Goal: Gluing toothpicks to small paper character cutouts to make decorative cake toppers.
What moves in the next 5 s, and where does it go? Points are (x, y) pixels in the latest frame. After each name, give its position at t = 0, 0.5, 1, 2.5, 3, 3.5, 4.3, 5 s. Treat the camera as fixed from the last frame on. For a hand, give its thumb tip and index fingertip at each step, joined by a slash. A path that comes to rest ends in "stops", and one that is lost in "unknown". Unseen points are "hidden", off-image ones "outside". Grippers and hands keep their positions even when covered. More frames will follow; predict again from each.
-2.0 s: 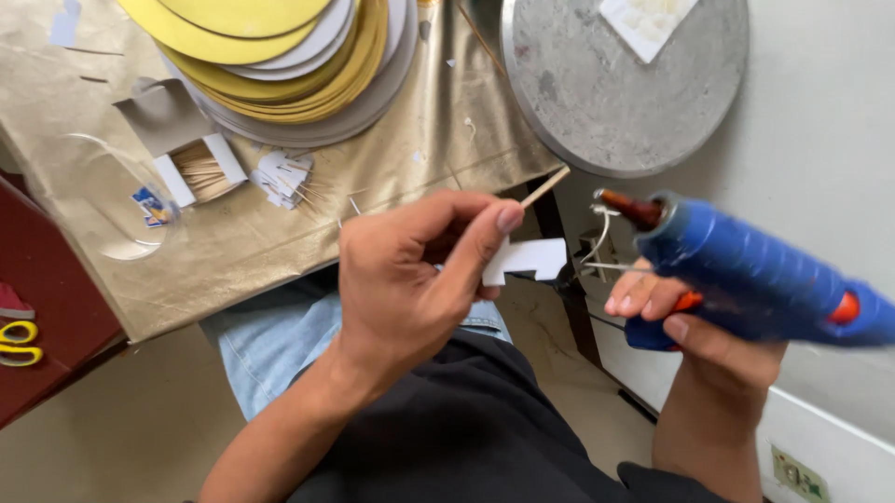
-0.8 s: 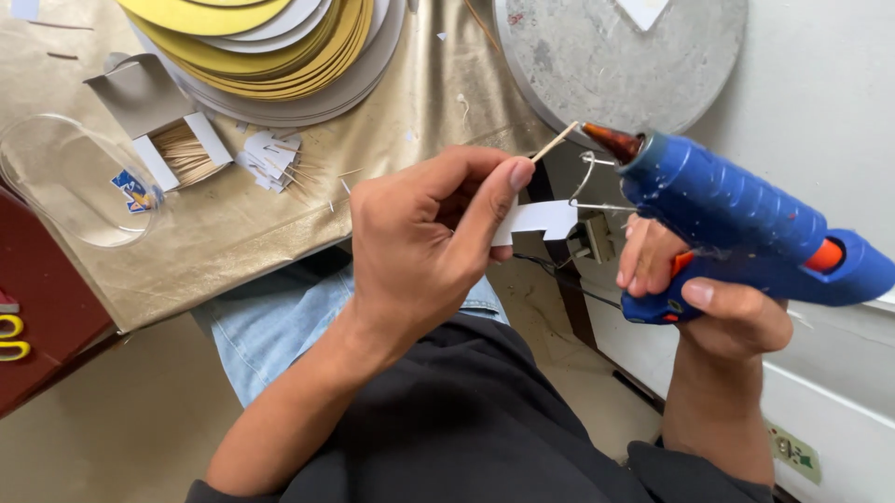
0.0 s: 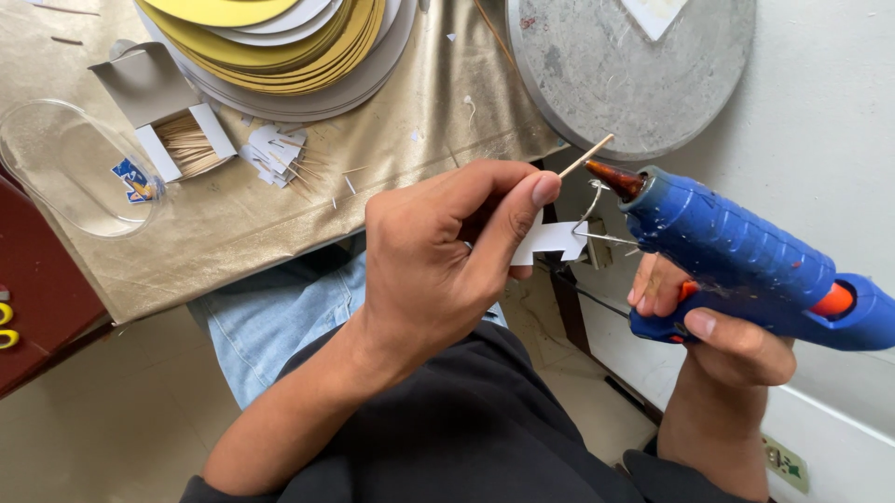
blue hot glue gun: (737, 258) (758, 257) (748, 275) (769, 282) (765, 279) (819, 57) outside (693, 6)
wooden toothpick: (583, 158) (588, 161) (590, 166) (591, 183) (579, 182) (536, 182) (482, 190) (542, 223)
white-backed paper character cutout: (552, 240) (566, 242) (570, 236) (571, 251) (563, 251) (530, 249) (486, 251) (535, 295)
left hand: (546, 184)/(552, 179) (554, 191)/(551, 183) (558, 194)/(552, 188) (559, 208)/(555, 200) (546, 210)/(546, 201) (508, 204)/(505, 200) (464, 217)/(463, 213) (510, 252)/(518, 249)
right hand: (699, 324)/(670, 293) (709, 324)/(684, 289) (706, 334)/(680, 296) (713, 336)/(693, 310) (714, 335)/(699, 304) (749, 131)/(743, 54) (686, 28)/(700, 57) (541, 245)/(511, 226)

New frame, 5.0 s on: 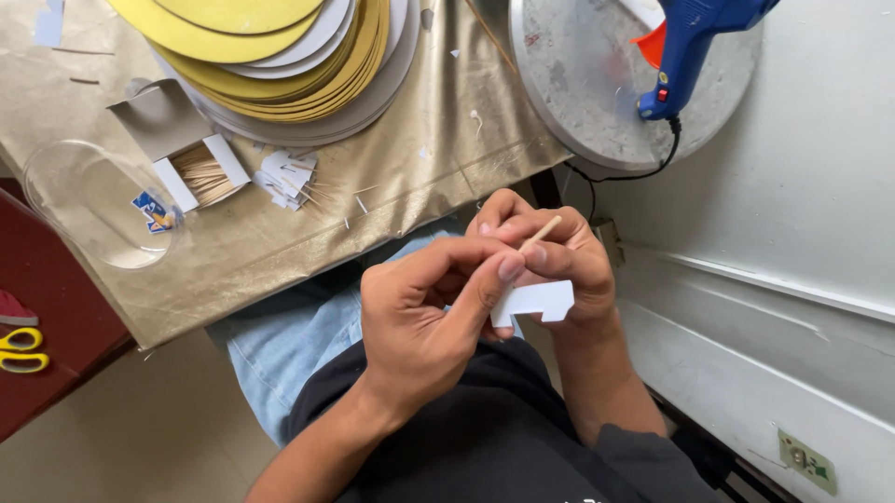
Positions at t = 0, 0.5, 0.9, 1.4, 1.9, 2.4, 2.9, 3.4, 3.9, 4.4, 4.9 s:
wooden toothpick: (540, 233) (568, 259) (620, 236) (521, 242) (497, 239) (488, 246) (474, 243) (460, 257) (439, 261) (377, 284) (334, 320)
white-backed paper character cutout: (534, 302) (555, 326) (520, 297) (490, 196) (484, 215) (489, 217) (475, 217) (457, 232) (437, 236) (372, 262) (323, 303)
left hand: (509, 262)/(518, 258) (529, 287)/(535, 279) (491, 298)/(501, 266) (459, 226)/(463, 208) (454, 256)/(460, 242) (454, 265)/(461, 249) (450, 267)/(450, 254) (432, 281)/(429, 272) (413, 281)/(410, 271) (361, 315)/(349, 305) (296, 334)/(254, 289)
right hand: (539, 254)/(510, 236) (565, 280)/(551, 282) (616, 254)/(608, 251) (520, 264)/(523, 258) (499, 262)/(504, 260) (495, 264)/(502, 261) (488, 258)/(498, 252) (476, 270)/(485, 268) (449, 273)/(460, 266) (396, 295)/(400, 278) (364, 329)/(369, 315)

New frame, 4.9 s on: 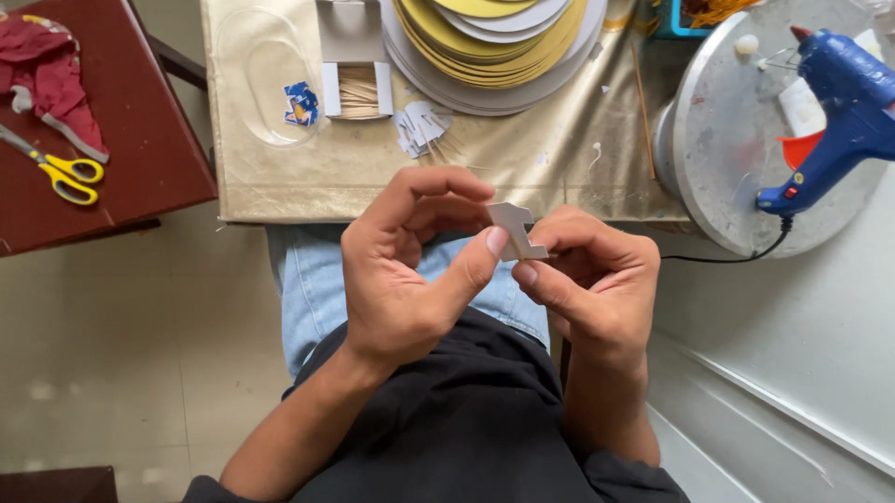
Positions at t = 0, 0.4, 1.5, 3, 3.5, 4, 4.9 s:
wooden toothpick: (517, 249) (489, 254) (396, 237) hidden hidden hidden hidden
white-backed paper character cutout: (516, 231) (484, 238) (381, 216) hidden hidden hidden hidden
left hand: (497, 242)/(482, 191) (468, 251)/(459, 234) (379, 216)/(384, 220) (368, 338)/(391, 335) (154, 480)/(177, 482) (296, 368)/(284, 357) (314, 122)/(302, 104)
right hand: (524, 270)/(532, 261) (501, 274)/(505, 250) (404, 244)/(407, 244) (623, 376)/(609, 307) unknown

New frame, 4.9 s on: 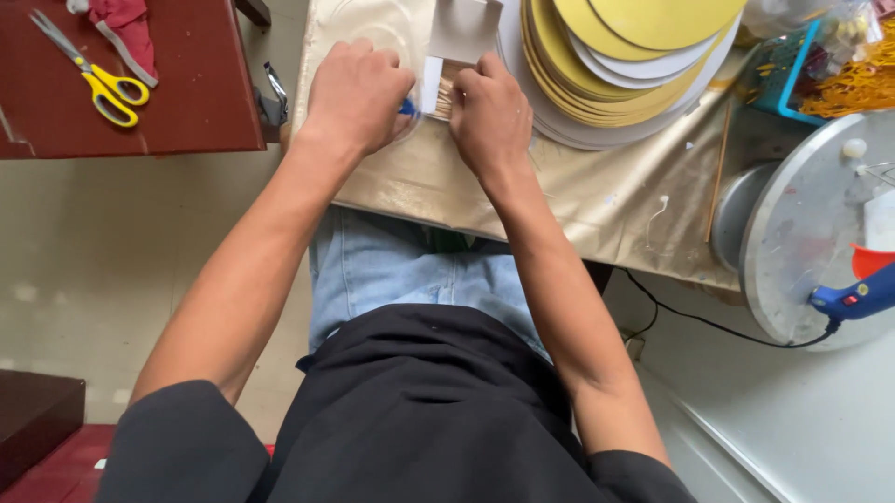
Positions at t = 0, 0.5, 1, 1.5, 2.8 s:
wooden toothpick: hidden hidden hidden (458, 85) (406, 59)
left hand: (402, 116)/(396, 94) (377, 103)/(393, 95) (372, 96)/(384, 95) (377, 101)/(388, 103) (383, 68)/(372, 67)
right hand: (459, 91)/(464, 96) (468, 76)/(460, 72) (454, 99)/(464, 95) (467, 94)/(475, 88) (417, 74)/(410, 60)

